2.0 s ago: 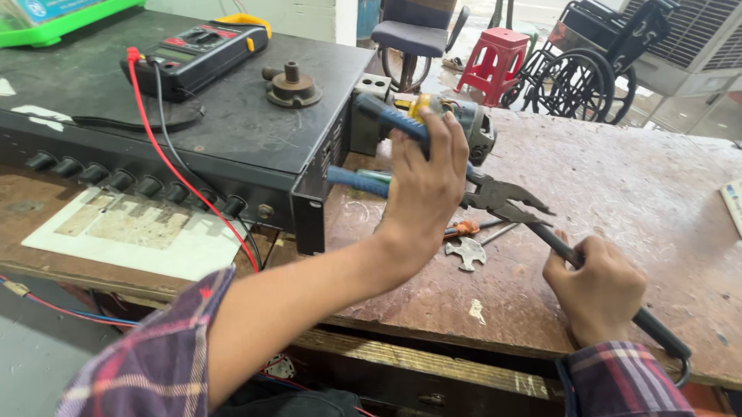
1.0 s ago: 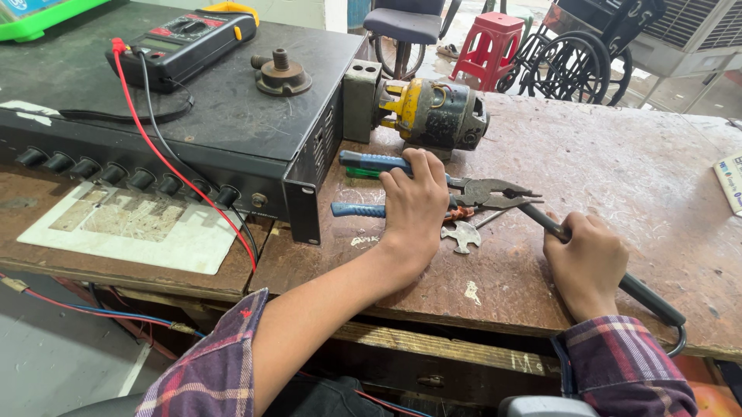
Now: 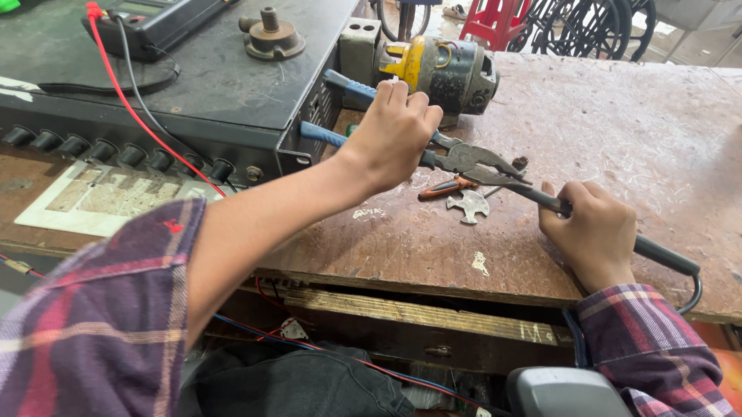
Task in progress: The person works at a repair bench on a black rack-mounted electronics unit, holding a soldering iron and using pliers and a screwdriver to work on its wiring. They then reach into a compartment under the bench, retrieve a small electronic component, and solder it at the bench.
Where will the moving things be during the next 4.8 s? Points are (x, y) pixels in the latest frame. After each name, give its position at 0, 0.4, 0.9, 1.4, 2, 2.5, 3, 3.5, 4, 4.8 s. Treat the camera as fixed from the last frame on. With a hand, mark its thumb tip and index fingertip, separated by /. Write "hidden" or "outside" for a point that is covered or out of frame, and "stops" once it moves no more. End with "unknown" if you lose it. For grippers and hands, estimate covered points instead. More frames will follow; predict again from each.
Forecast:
blue-handled pliers: (415, 141) (414, 131) (416, 128) (433, 134) (420, 138) (419, 125) (429, 139) (444, 145) (453, 161) (451, 157)
soldering iron with dark grey handle: (580, 215) (577, 220) (562, 226) (553, 229) (557, 226) (571, 222) (588, 215) (605, 216) (614, 218) (611, 223)
left hand: (405, 127)/(415, 124) (411, 120)/(422, 107) (419, 118)/(431, 106) (432, 124)/(443, 116) (427, 123)/(432, 106) (408, 107)/(429, 77) (404, 115)/(411, 87) (418, 130)/(422, 97) (421, 155)/(428, 117) (439, 151)/(444, 137)
right hand: (544, 191)/(565, 211) (540, 193)/(561, 214) (516, 209)/(547, 226) (507, 218)/(541, 230) (510, 214)/(541, 227) (526, 200)/(552, 218) (554, 187)/(575, 212) (575, 180)/(590, 208) stops

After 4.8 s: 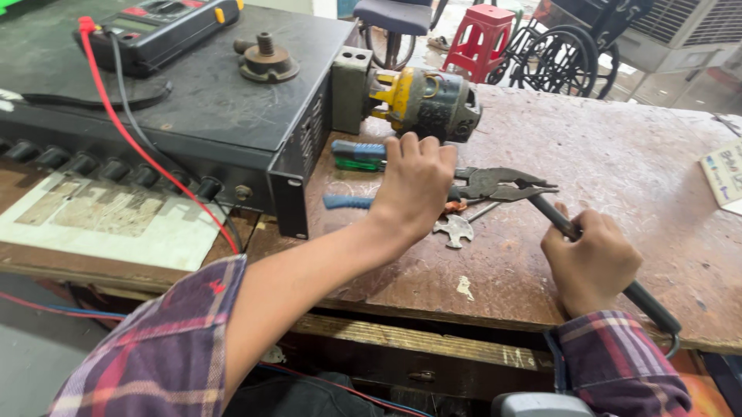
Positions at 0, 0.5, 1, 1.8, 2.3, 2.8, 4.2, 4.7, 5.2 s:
blue-handled pliers: (441, 181) (415, 154) (419, 149) (445, 199) (485, 199) (457, 176) (225, 91) (231, 91) (231, 91)
soldering iron with dark grey handle: (591, 249) (564, 249) (541, 256) (521, 271) (524, 270) (528, 261) (556, 242) (552, 236) (547, 240)
left hand: (430, 175)/(435, 161) (419, 140)/(418, 134) (430, 142)/(434, 131) (460, 214)/(457, 194) (485, 219)/(491, 195) (463, 181)/(493, 176) (309, 94)/(245, 60) (453, 220)/(470, 207) (445, 231)/(460, 216)
right hand: (559, 209)/(572, 237) (532, 221)/(548, 245) (503, 235)/(529, 248) (485, 275)/(500, 253) (498, 274)/(498, 250) (488, 260)/(510, 250) (518, 233)/(531, 235) (516, 235)/(526, 230) (515, 236)/(521, 232)

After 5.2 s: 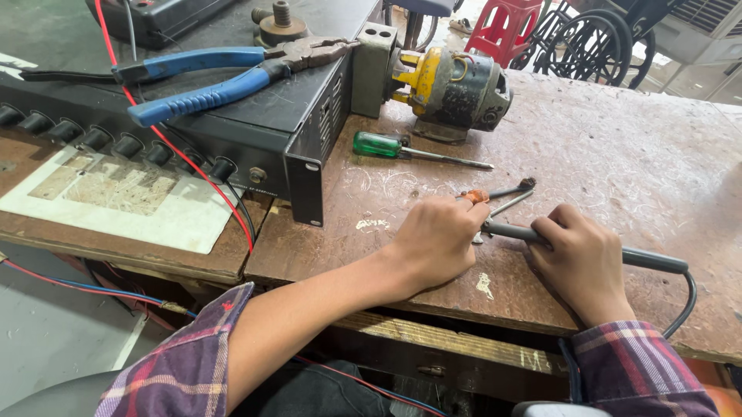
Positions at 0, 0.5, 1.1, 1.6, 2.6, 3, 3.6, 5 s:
soldering iron with dark grey handle: (566, 243) (571, 241) (570, 238) (548, 224) (554, 223) (553, 226) (553, 229) (566, 251)
left hand: (458, 228)/(475, 213) (456, 223)/(477, 199) (443, 223)/(456, 206) (441, 189)/(440, 184) (468, 196)/(461, 181) (467, 210)/(466, 188) (450, 212)/(452, 181) (426, 234)/(420, 203)
right hand: (531, 237)/(538, 233) (538, 234)/(545, 227) (526, 237)/(541, 212) (517, 239)/(545, 196) (526, 228)/(547, 201) (524, 229)/(546, 207) (525, 230)/(546, 211) (583, 213)/(579, 244)

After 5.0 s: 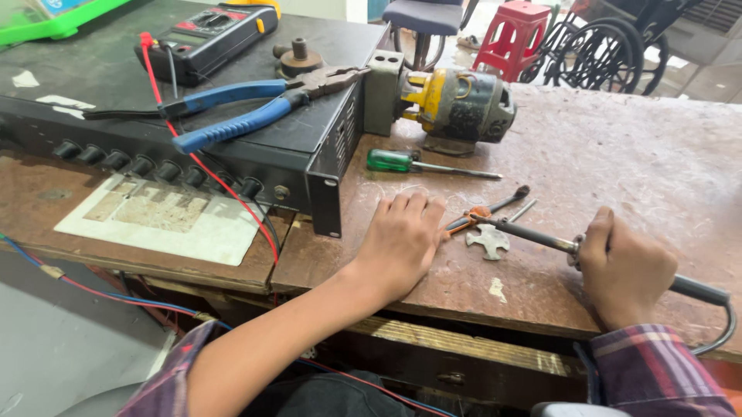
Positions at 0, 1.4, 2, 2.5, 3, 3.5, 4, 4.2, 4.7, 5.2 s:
soldering iron with dark grey handle: (587, 253) (597, 287) (614, 290) (616, 289) (629, 286) (638, 305) (533, 334) (449, 344) (428, 355) hidden
wooden drawer: (454, 350) (454, 350) (471, 353) (465, 351) (461, 400) stops
left hand: (442, 238)/(434, 208) (452, 263)/(441, 233) (456, 387)/(439, 342) (459, 361)/(414, 334) (456, 390)/(410, 390) (501, 327)/(506, 288) (455, 363)/(455, 334) (370, 388)/(378, 339) (356, 382)/(382, 341) (412, 364)/(435, 332)
right hand: (601, 213)/(599, 245) (618, 246)/(597, 271) (569, 303)/(601, 276) (581, 285)/(610, 276) (582, 286)/(613, 259) (603, 313)/(625, 291) (588, 329)/(562, 309) (565, 323)/(548, 301) (676, 363)/(653, 391) (663, 348)/(608, 354)

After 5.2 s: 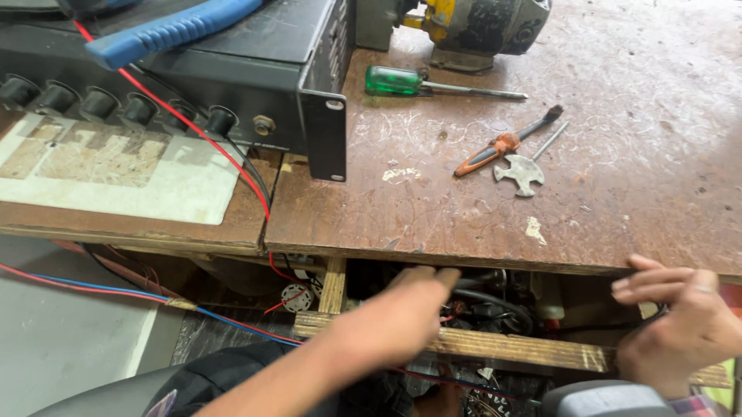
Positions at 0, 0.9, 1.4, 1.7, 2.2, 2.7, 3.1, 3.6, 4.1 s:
left hand: (429, 311)/(450, 276) (447, 293)/(436, 294) (439, 317)/(430, 311) (408, 308)/(397, 304) (409, 309)/(411, 282) (411, 307)/(415, 281) (404, 287)/(396, 284) (401, 257)/(405, 241) (414, 229)/(414, 212)
right hand: (704, 277)/(639, 286) (638, 243)/(651, 216) (681, 250)/(660, 251) (687, 274)/(650, 295) (622, 282)/(610, 324) (621, 307)/(598, 275) (588, 295)/(569, 264) (558, 284)/(544, 269) (542, 284)/(535, 291)

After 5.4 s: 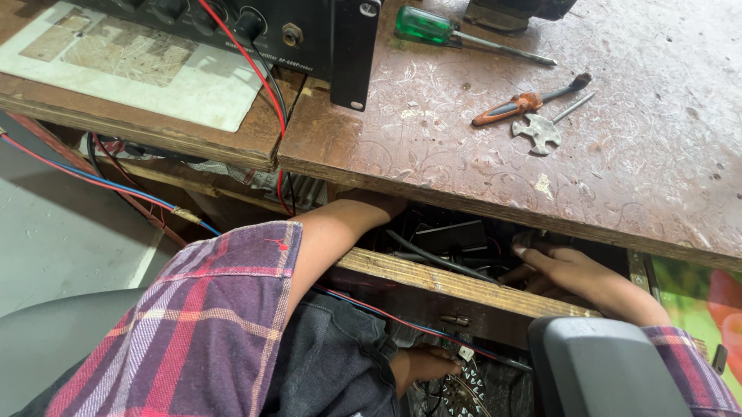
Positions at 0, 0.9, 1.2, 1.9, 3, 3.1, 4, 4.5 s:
small green circuit board with wires and white connector: hidden hidden hidden hidden hidden hidden (521, 219) (521, 153)
left hand: (419, 174)/(420, 152) (469, 377)/(460, 376) (469, 373)/(461, 376) (421, 234)/(430, 227) (408, 237)/(412, 234) (410, 238)/(415, 234) (477, 217)/(516, 181) (546, 102)/(558, 98)
right hand: (516, 250)/(516, 282) (510, 256)/(516, 285) (506, 258)/(512, 286) (616, 235)/(595, 240) (606, 215)/(603, 224) (604, 213)/(601, 232) (529, 200)/(541, 177) (542, 197)/(554, 143)

